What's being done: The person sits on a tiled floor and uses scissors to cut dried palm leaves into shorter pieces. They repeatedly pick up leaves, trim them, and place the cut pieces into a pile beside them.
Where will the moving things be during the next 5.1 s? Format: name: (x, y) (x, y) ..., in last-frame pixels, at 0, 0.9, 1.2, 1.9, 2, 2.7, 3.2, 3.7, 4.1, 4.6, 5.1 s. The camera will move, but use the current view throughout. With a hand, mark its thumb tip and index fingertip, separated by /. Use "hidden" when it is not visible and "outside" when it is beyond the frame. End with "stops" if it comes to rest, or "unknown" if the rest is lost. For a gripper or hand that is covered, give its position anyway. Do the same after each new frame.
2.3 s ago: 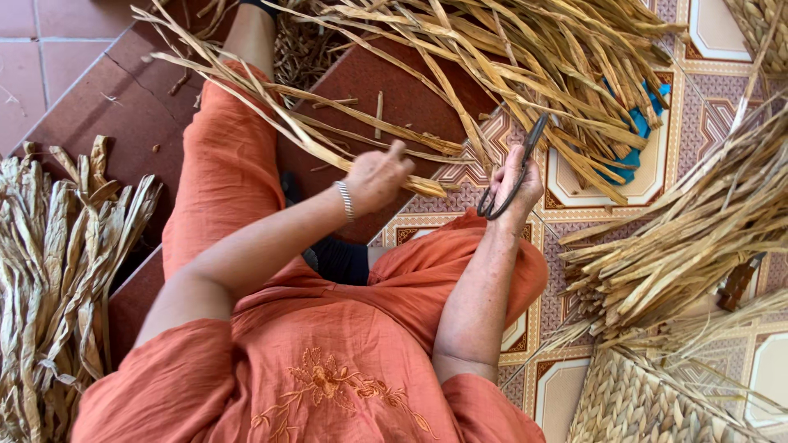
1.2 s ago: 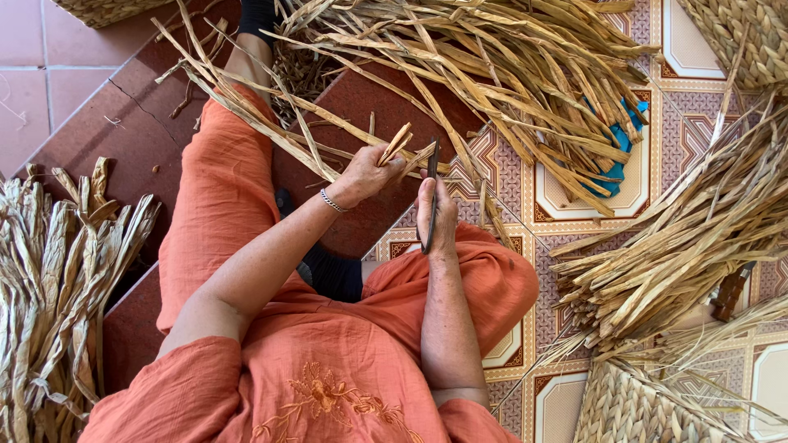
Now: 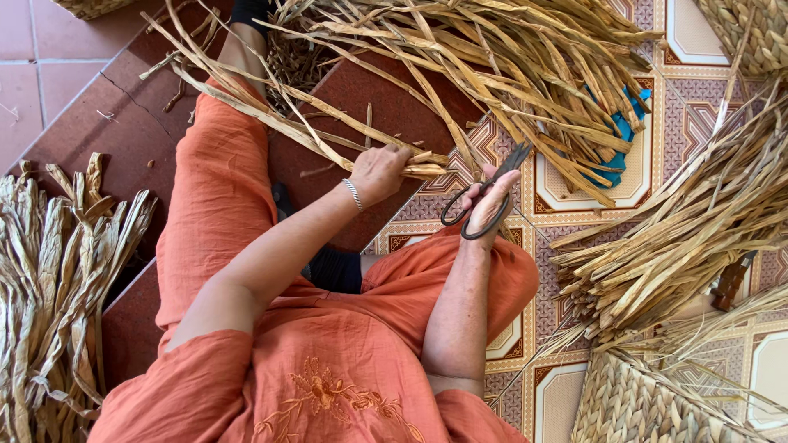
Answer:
black metal scissors: (490, 188) (448, 182) (433, 189) (435, 183) (452, 181) (464, 180) (436, 183) (435, 182) (434, 182) (419, 178) (418, 166)
bunch of dried palm leaves: (308, 135) (299, 138) (302, 136) (300, 137) (300, 136) (318, 125) (313, 134) (314, 132) (314, 130) (306, 124) (309, 118)
left hand: (403, 170)/(403, 159) (400, 165)/(396, 160) (415, 157)/(413, 150) (410, 154)/(409, 153) (409, 151)/(402, 147) (423, 143)/(420, 138) (422, 144)/(419, 147) (421, 143)/(418, 147) (420, 147)/(413, 148) (414, 136)/(410, 124) (402, 154)/(408, 135)
right hand: (518, 174)/(484, 168) (452, 167)/(438, 162) (431, 170)/(428, 167) (441, 172)/(423, 170) (462, 173)/(439, 168) (479, 168)/(452, 164) (431, 168)/(426, 166) (433, 170)/(426, 167) (432, 165)/(423, 164) (403, 180)/(425, 160) (470, 162)/(463, 145)

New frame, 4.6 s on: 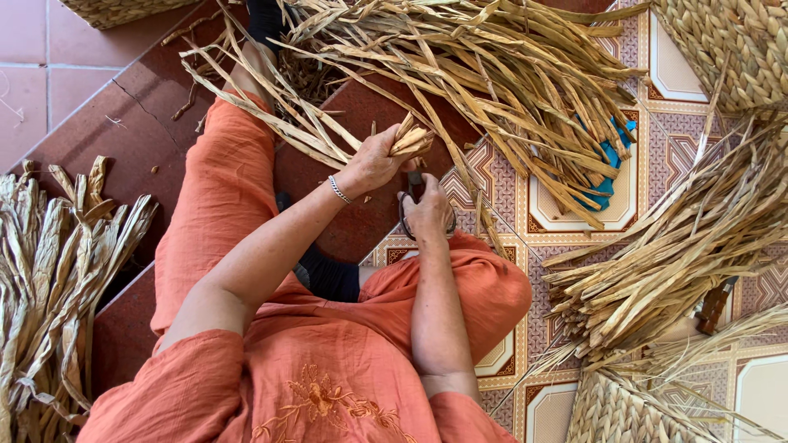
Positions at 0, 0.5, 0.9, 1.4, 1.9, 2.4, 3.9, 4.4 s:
bunch of dried palm leaves: (314, 138) (317, 132) (322, 143) (348, 153) (381, 188) (391, 219) (379, 218) (382, 210)
left hand: (416, 154)/(413, 142) (404, 170)/(410, 152) (416, 184)/(422, 168) (462, 180)/(483, 147) (438, 208)/(435, 200) (362, 229)/(344, 217) (461, 222)/(450, 216) (363, 215)/(361, 212)
right hand: (403, 195)/(425, 177) (468, 181)/(461, 164) (470, 175)/(466, 150) (476, 181)/(463, 161) (538, 200)/(529, 194) (568, 203)/(568, 203) (557, 187)/(546, 186) (554, 195)/(544, 195)

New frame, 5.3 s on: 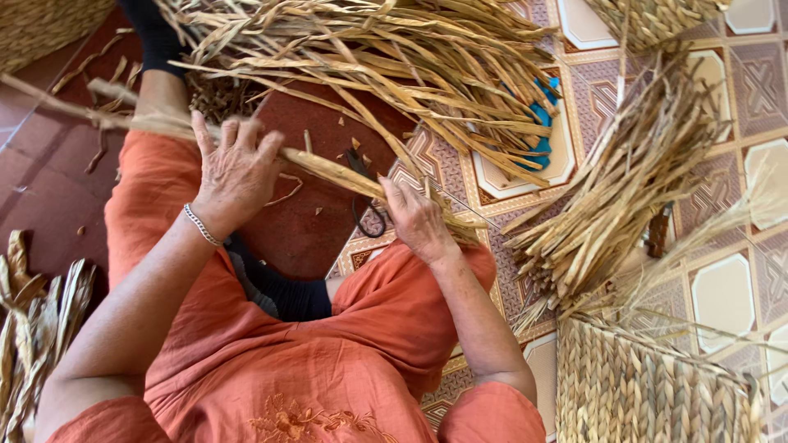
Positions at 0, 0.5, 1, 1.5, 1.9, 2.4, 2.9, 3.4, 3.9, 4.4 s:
bunch of dried palm leaves: (314, 165) (730, 234) (633, 202) (639, 167) hidden hidden hidden hidden hidden hidden
bunch of dried palm leaf strips: hidden (374, 129) (374, 129) (374, 129) (376, 130) (323, 144) (311, 190) (324, 206) (439, 189) (509, 226)
left hand: (283, 165)/(282, 136) (327, 198)/(332, 163) (332, 202)/(335, 171) (331, 201)/(333, 176) (323, 204)/(324, 185) (335, 166)/(339, 162) (330, 174)/(329, 170) (331, 202)/(329, 198) (319, 133)/(320, 143) (327, 218)/(329, 220)
right hand: (386, 197)/(386, 175) (733, 214)/(730, 216) (600, 221)/(623, 224) (594, 188)/(623, 182) (415, 171)/(425, 158) (394, 192)/(389, 187) (442, 171)/(450, 166) (433, 166)/(422, 165) (546, 220)/(532, 219) (551, 227)/(546, 228)

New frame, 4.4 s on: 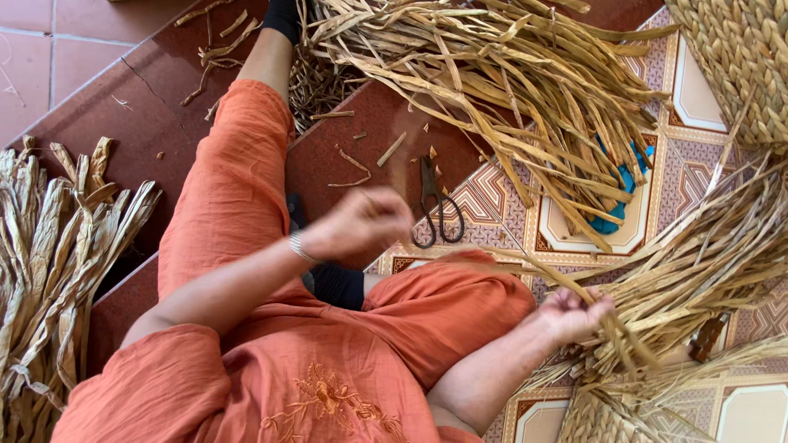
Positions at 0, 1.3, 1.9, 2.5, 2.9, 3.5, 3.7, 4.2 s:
bunch of dried palm leaf strips: (560, 281) (328, 176) (294, 169) (288, 175) stops
left hand: (400, 219)/(400, 221) (453, 185)/(447, 178) (403, 146)/(393, 141) (393, 157)/(391, 159) (399, 170)/(398, 167) (400, 171)/(400, 170) (401, 176)/(400, 175) (389, 159)/(398, 168)
right hand: (608, 296)/(601, 296) (391, 195)/(389, 189) (429, 223)/(448, 206) (425, 195)/(444, 179) (422, 198)/(417, 176) (419, 197)/(412, 189) (421, 198)/(419, 181) (430, 196)/(419, 182)

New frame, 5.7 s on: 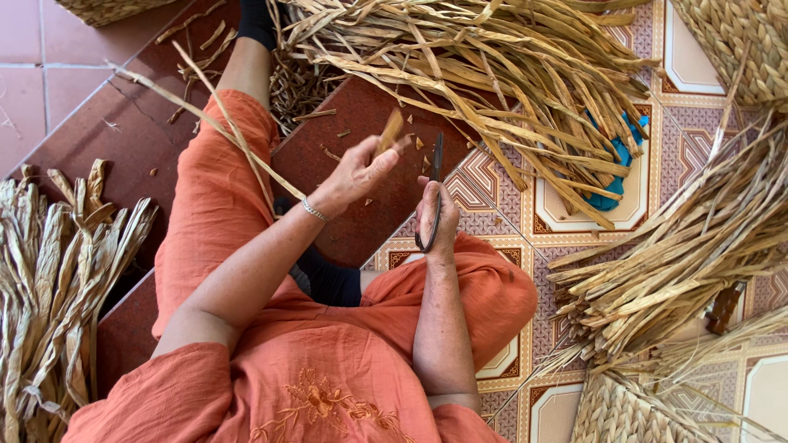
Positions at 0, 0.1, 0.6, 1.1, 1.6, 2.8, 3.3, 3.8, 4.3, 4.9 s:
black metal scissors: (433, 193) (440, 196) (466, 199) (461, 194) (430, 197) (425, 201) (452, 199) (484, 209) (493, 209) (427, 198)
bunch of dried palm leaf strips: (281, 181) (292, 169) (325, 115) (286, 212) (316, 176) (309, 188) (327, 159) (354, 134) (297, 189) (340, 171)
left hand: (398, 158)/(397, 158) (413, 149)/(410, 139) (434, 113)/(441, 105) (383, 221)/(379, 217) (418, 156)/(422, 152) (411, 175)/(410, 183) (429, 135)/(424, 133) (444, 157)/(449, 151) (366, 200)/(371, 191) (429, 146)/(427, 138)
right hand: (434, 183)/(417, 181) (449, 184)/(425, 183) (461, 180)/(456, 183) (443, 177)/(452, 173) (407, 191)/(415, 181) (429, 195)/(410, 194) (482, 187)/(439, 184) (496, 192)/(482, 186) (490, 184)/(490, 186) (399, 195)/(405, 186)

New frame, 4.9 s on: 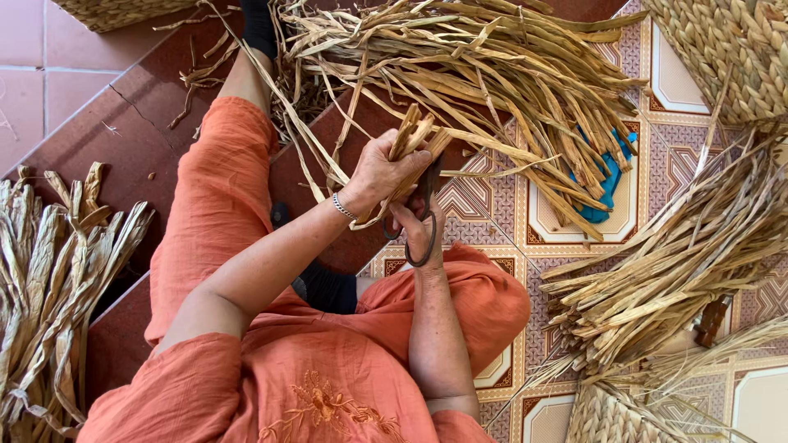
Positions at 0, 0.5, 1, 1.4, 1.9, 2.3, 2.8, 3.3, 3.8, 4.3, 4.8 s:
black metal scissors: (422, 207) (428, 208) (425, 208) (423, 210) (471, 216) (488, 220) (481, 210) (437, 201) (424, 206) stops
bunch of dried palm leaf strips: (339, 178) (332, 184) (333, 185) (332, 186) (331, 191) (339, 174) (311, 190) (339, 185) (332, 187) (333, 188) (331, 196)
left hand: (426, 157)/(424, 148) (416, 169)/(420, 161) (416, 174)/(416, 171) (417, 179)/(418, 176) (413, 186)/(409, 182) (407, 187)/(407, 177) (380, 201)/(380, 196) (422, 166)/(423, 161) (411, 172)/(411, 171) (412, 174)/(410, 175) (413, 183)/(412, 183)
right hand: (396, 203)/(401, 195) (428, 197)/(415, 182) (423, 199)/(416, 190) (425, 198)/(415, 198) (502, 207)/(462, 199) (492, 200)/(488, 200) (481, 188)/(482, 187) (410, 193)/(419, 186) (426, 192)/(408, 188) (428, 195)/(409, 206) (441, 197)/(409, 210)

